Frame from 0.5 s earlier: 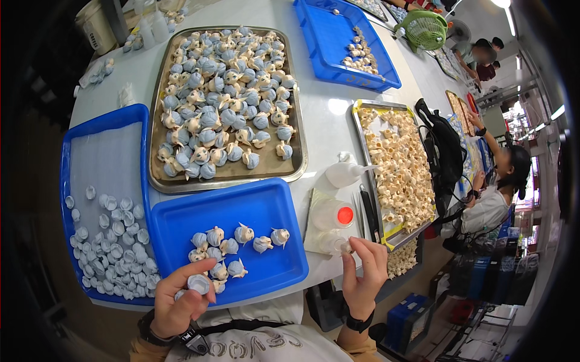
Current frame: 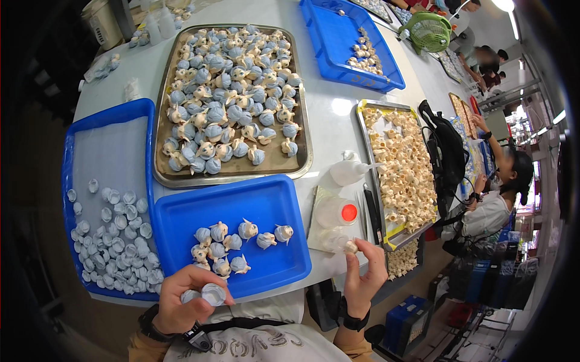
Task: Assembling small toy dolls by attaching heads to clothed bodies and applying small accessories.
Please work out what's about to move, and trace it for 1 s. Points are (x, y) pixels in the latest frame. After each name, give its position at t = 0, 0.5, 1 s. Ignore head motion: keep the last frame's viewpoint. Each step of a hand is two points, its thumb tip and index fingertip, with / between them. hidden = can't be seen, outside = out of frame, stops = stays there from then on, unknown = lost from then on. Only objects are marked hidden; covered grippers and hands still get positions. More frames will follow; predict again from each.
cream doll head: (350, 246) (273, 324) (254, 317)
light blue doll clothing shell: (213, 294) (247, 318) (240, 319)
light blue doll clothing shell: (189, 297) (219, 317) hidden
left hand: (204, 302)/(217, 281) (257, 332)/(247, 303) (251, 327)/(234, 312)
right hand: (351, 254)/(359, 244) (272, 337)/(282, 310) (255, 327)/(256, 304)

